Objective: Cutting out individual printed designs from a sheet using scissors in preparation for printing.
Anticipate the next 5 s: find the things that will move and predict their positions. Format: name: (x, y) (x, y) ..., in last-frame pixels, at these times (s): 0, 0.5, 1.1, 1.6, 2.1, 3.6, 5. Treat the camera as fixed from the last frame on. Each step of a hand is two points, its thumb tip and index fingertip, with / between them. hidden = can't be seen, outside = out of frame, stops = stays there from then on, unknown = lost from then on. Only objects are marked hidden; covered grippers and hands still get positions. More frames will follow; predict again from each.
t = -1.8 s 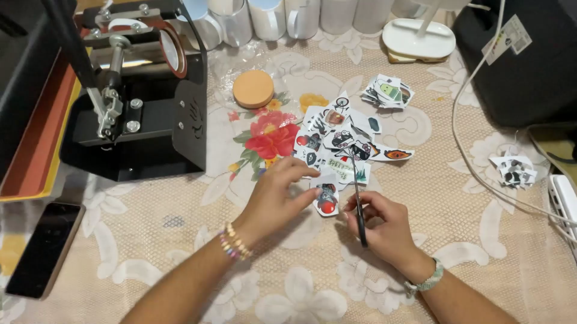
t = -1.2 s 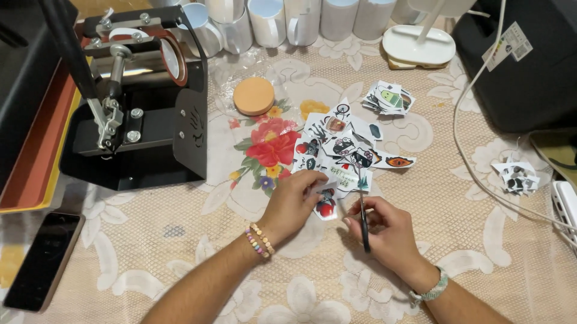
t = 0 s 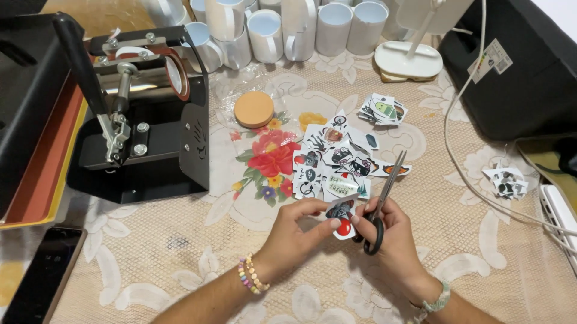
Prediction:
black-handled scissors: (379, 207) (378, 195) (374, 197) (386, 193) (358, 226) (357, 221) (357, 218)
clown with red balloon paper print: (342, 219) (339, 203) (343, 205) (342, 195) (333, 196) (333, 198) (334, 194)
left hand: (340, 222)/(339, 213) (338, 206)/(350, 202) (336, 209)/(335, 202) (346, 198)/(355, 202) (340, 195)/(328, 216) (338, 197)/(335, 209) (338, 195)/(340, 195)
right hand: (352, 216)/(366, 211) (341, 216)/(360, 205) (340, 220)/(358, 206) (351, 211)/(368, 204) (331, 241)/(349, 236) (331, 236)/(332, 215) (332, 232)/(348, 232)

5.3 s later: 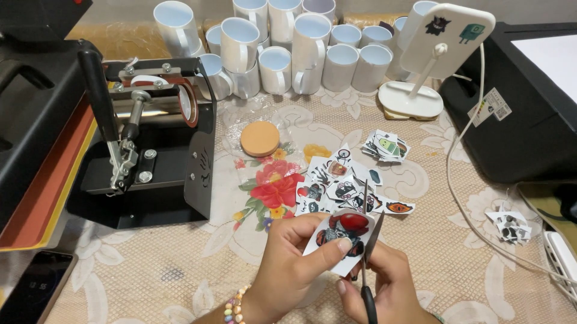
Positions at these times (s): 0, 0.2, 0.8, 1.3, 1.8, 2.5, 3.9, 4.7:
black-handled scissors: (364, 263) (364, 262) (362, 262) (363, 267) (361, 270) (362, 274) (370, 272) (366, 279)
clown with red balloon paper print: (341, 240) (340, 239) (338, 238) (336, 241) (334, 244) (332, 246) (338, 249) (331, 262)
left hand: (348, 242)/(342, 249) (346, 241)/(352, 233) (347, 240)/(335, 252) (343, 245)/(340, 247) (338, 250)/(340, 245) (338, 254)/(329, 258) (346, 256)/(347, 247) (334, 249)/(329, 259)
right hand: (341, 279)/(344, 267) (339, 278)/(351, 276) (340, 277)/(340, 264) (343, 282)/(347, 273) (343, 289)/(349, 283) (343, 298)/(365, 297) (349, 291)/(340, 260) (344, 300)/(332, 270)

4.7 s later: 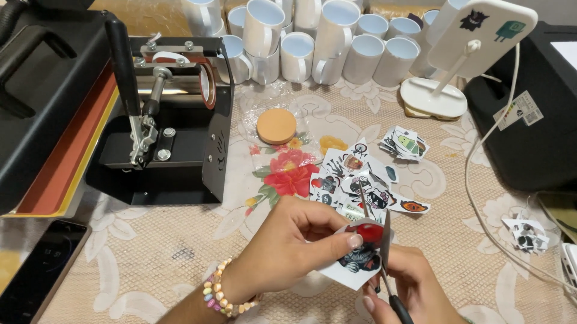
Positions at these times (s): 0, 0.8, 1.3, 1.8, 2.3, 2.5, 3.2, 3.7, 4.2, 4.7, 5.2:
black-handled scissors: (385, 274) (391, 270) (393, 266) (393, 260) (394, 259) (394, 259) (392, 270) (395, 271) (394, 272) (397, 274) (402, 278)
clown with red balloon paper print: (354, 254) (366, 255) (373, 257) (377, 260) (377, 259) (375, 258) (360, 251) (366, 246) (364, 254) (366, 255) (368, 256)
left hand: (359, 240)/(352, 250) (363, 246)/(364, 248) (367, 249)/(364, 254) (370, 250)/(364, 258) (371, 252)/(368, 256) (369, 250)/(369, 251) (357, 236)/(349, 244) (383, 271)/(391, 232) (378, 251)/(383, 242) (382, 254)/(386, 246) (383, 259)/(387, 248)
right hand: (361, 293)/(351, 262) (372, 293)/(384, 248) (370, 288)/(384, 244) (362, 271)/(361, 247) (365, 269)/(359, 264) (365, 270)/(359, 262) (359, 284)/(371, 286) (370, 278)/(365, 272) (363, 280)/(371, 240) (368, 284)/(398, 250) (373, 285)/(399, 248)

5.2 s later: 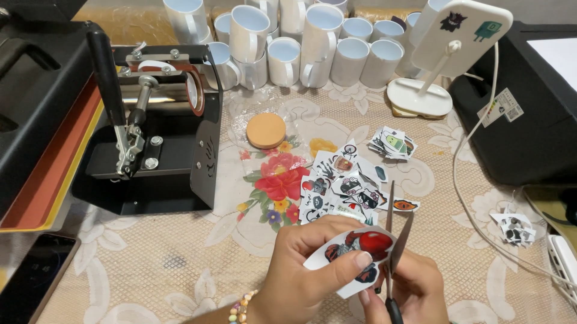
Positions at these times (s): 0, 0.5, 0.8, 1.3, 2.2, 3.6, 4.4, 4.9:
black-handled scissors: (389, 277) (392, 288) (391, 290) (393, 290) (401, 282) (392, 262) (375, 253) (376, 252)
clown with red balloon paper print: (352, 257) (344, 263) (341, 265) (343, 265) (367, 272) (359, 254) (337, 240) (339, 237)
left hand: (366, 259)/(370, 249) (361, 268)/(367, 250) (358, 272)/(362, 260) (362, 271)/(359, 269) (380, 278)/(379, 267) (331, 278)/(371, 222) (356, 236)/(363, 238) (357, 236)/(362, 229)
right hand: (361, 286)/(385, 247) (363, 298)/(355, 269) (368, 316)/(384, 315) (363, 308)/(375, 306) (378, 298)/(378, 251) (355, 275)/(359, 261) (348, 267)/(361, 266) (351, 266)/(353, 251)

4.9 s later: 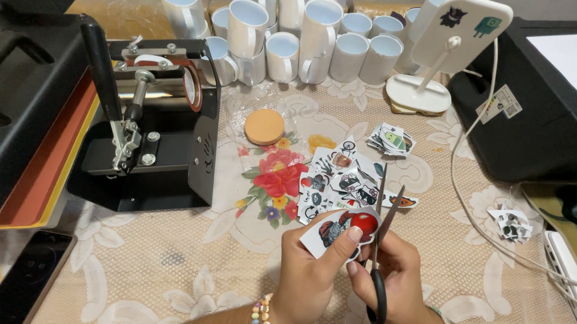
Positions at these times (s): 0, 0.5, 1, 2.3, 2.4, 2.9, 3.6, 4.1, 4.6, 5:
black-handled scissors: (376, 247) (379, 248) (378, 248) (367, 263) (363, 264) (371, 262) (370, 263) (368, 265) stops
clown with red balloon paper print: (339, 232) (339, 228) (338, 224) (335, 233) (329, 232) (332, 232) (328, 228) stops
left hand: (357, 231)/(362, 224) (361, 227)/(365, 216) (358, 225)/(359, 207) (363, 241)/(355, 209) (358, 229)/(355, 216) (363, 236)/(363, 215) (366, 235)/(353, 258) (357, 241)/(356, 229) (360, 247)/(359, 233) (357, 248)/(355, 236)
right hand: (350, 261)/(353, 246) (354, 265)/(367, 266) (354, 265)/(367, 267) (340, 277)/(359, 284) (337, 280)/(355, 284) (345, 275)/(355, 270) (343, 278)/(361, 280) (341, 280)/(357, 280) (346, 284)/(358, 280) (343, 283)/(346, 272)

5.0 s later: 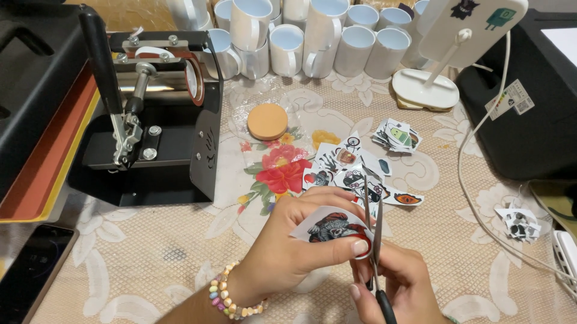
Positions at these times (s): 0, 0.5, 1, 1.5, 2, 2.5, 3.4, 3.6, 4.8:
clown with red balloon paper print: (333, 229) (332, 232) (332, 232) (328, 235) (331, 239) (335, 240) (340, 235) (339, 236) (345, 240)
left hand: (365, 246)/(363, 234) (361, 252)/(363, 240) (360, 253)/(363, 245) (358, 257)/(359, 250) (361, 264)/(356, 258) (362, 264)/(362, 253) (360, 239)/(358, 236) (357, 241)/(357, 235) (362, 241)/(364, 243)
right hand: (350, 282)/(352, 270) (350, 288)/(367, 290) (352, 287)/(367, 291) (353, 290)/(366, 294) (351, 295)/(369, 298) (351, 293)/(362, 292) (354, 289)/(367, 287) (353, 289)/(368, 289) (357, 283)/(354, 259)

